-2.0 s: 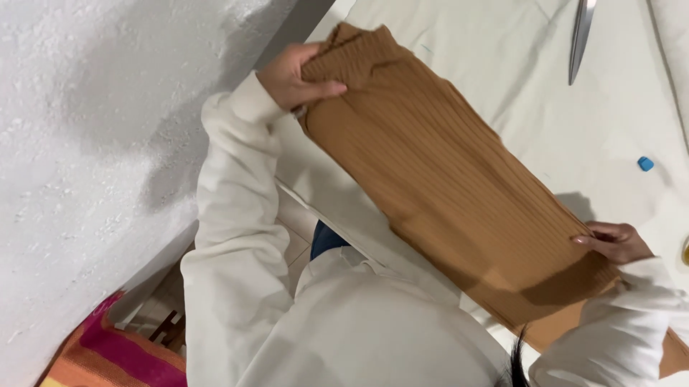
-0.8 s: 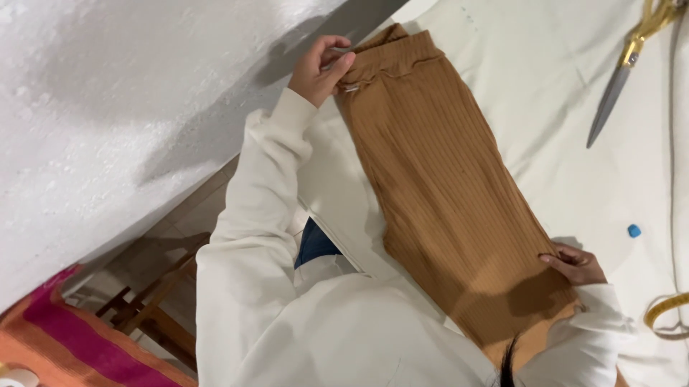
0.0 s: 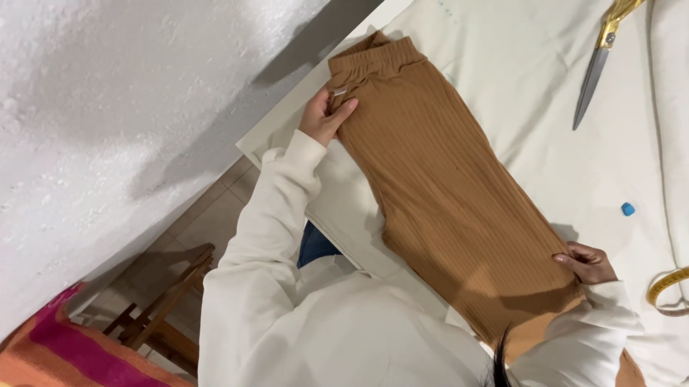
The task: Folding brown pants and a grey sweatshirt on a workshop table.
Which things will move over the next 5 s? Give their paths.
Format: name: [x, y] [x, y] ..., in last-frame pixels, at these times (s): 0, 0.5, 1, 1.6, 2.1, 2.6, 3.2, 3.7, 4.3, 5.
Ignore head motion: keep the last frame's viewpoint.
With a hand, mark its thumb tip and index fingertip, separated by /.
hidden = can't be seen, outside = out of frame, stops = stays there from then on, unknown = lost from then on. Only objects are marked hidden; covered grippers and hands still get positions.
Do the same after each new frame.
brown ribbed pants: [506, 267] [492, 257] [458, 225] [465, 215] [449, 213] [440, 209] [442, 213] [457, 229] [479, 235] [488, 228]
left hand: [353, 99]/[350, 82] [351, 100]/[343, 83] [351, 104]/[342, 75] [391, 104]/[397, 98] [400, 62]/[394, 44] [400, 52]/[391, 33] [395, 64]/[380, 39] [392, 83]/[384, 52] [392, 58]/[392, 39] [390, 55]/[381, 48]
right hand: [554, 254]/[551, 244] [482, 159]/[485, 142] [437, 97]/[445, 86] [435, 100]/[434, 86] [427, 55]/[435, 44] [423, 55]/[437, 44] [425, 53]/[440, 45] [421, 106]/[424, 94] [473, 165]/[487, 155] [505, 169]/[514, 168]

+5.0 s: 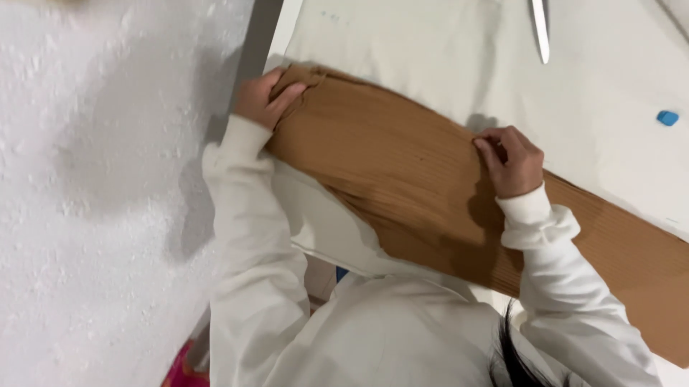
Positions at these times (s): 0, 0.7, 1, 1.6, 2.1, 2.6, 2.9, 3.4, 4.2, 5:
brown ribbed pants: [474, 215] [468, 223] [440, 219] [434, 228] [433, 229] [443, 219] [470, 207] [502, 216] [623, 265] [627, 298]
left hand: [301, 85]/[294, 79] [279, 68]/[285, 72] [284, 114]/[274, 101] [308, 141]/[304, 130] [313, 146]/[275, 132] [362, 121]/[344, 81] [364, 121]/[349, 82] [391, 131]/[370, 85] [423, 132]/[415, 95] [406, 129]/[389, 99]
right hand: [475, 141]/[485, 135] [399, 103]/[413, 87] [336, 76]/[345, 56] [349, 71]/[355, 57] [350, 77]/[359, 62] [365, 99]/[375, 77] [417, 131]/[429, 119] [477, 151]/[487, 140] outside outside

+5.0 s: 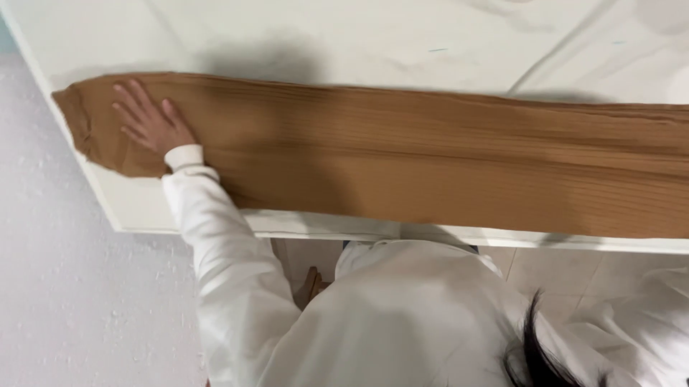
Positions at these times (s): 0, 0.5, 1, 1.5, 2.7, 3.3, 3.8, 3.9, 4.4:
brown ribbed pants: [388, 156] [389, 151] [389, 151] [389, 151] [544, 135] [463, 121] [475, 134] [432, 131] [426, 128]
left hand: [166, 101]/[133, 85] [161, 98]/[130, 82] [164, 97]/[129, 82] [502, 151]/[489, 125] [619, 245]/[593, 229] [581, 184]/[557, 184] [603, 211]/[583, 202] [585, 193]/[567, 187] [597, 198]/[576, 182]
right hand: [635, 151]/[646, 139] outside/[686, 168] outside outside outside [636, 83]/[643, 61] outside outside outside

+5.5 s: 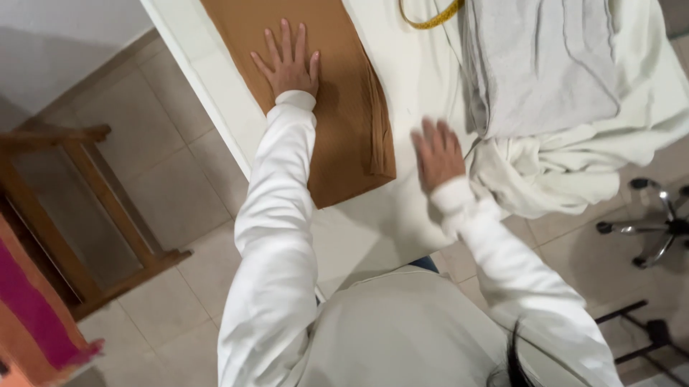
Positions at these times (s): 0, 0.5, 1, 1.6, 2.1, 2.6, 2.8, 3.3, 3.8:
brown ribbed pants: [291, 16] [291, 16] [291, 16] [291, 16] [291, 16] [291, 16] [291, 16] outside [264, 5]
left hand: [316, 52]/[301, 23] [255, 127]/[254, 102] outside outside outside outside outside outside outside
right hand: [424, 150]/[415, 132] [431, 206]/[454, 190] [446, 213]/[451, 214] [393, 79]/[400, 58] outside outside [379, 69]/[407, 61] [368, 108]/[375, 96] [390, 142]/[393, 134]

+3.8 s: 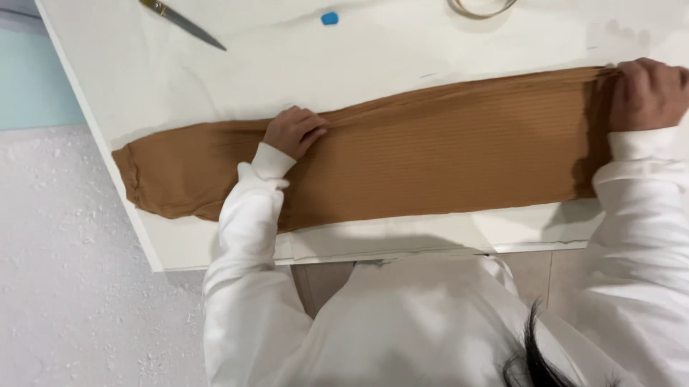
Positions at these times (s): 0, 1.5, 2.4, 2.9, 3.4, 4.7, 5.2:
brown ribbed pants: [382, 159] [380, 151] [385, 158] [378, 158] [375, 156] [373, 121] [389, 124]
left hand: [323, 130]/[321, 123] [357, 120]/[349, 109] [355, 122]/[354, 115] [353, 109]/[350, 102] [354, 111]/[352, 105] [613, 71]/[629, 67] [640, 57]/[649, 49]
right hand: [630, 83]/[624, 75] [649, 81]/[656, 78] outside [646, 85]/[646, 78] [626, 94]/[625, 85] [641, 96]/[659, 89] [653, 99]/[663, 92]

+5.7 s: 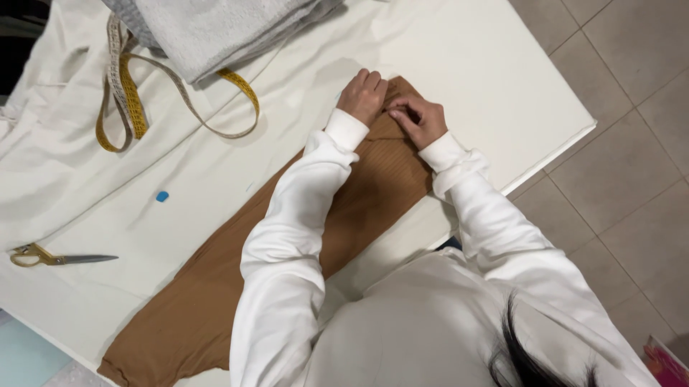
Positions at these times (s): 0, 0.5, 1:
brown ribbed pants: [242, 231] [243, 238] [306, 235]
left hand: [375, 92]/[379, 88] [378, 72]/[375, 65] [351, 124]/[346, 113]
right hand: [392, 113]/[391, 104] [386, 86]/[393, 79] [391, 83]/[399, 77]

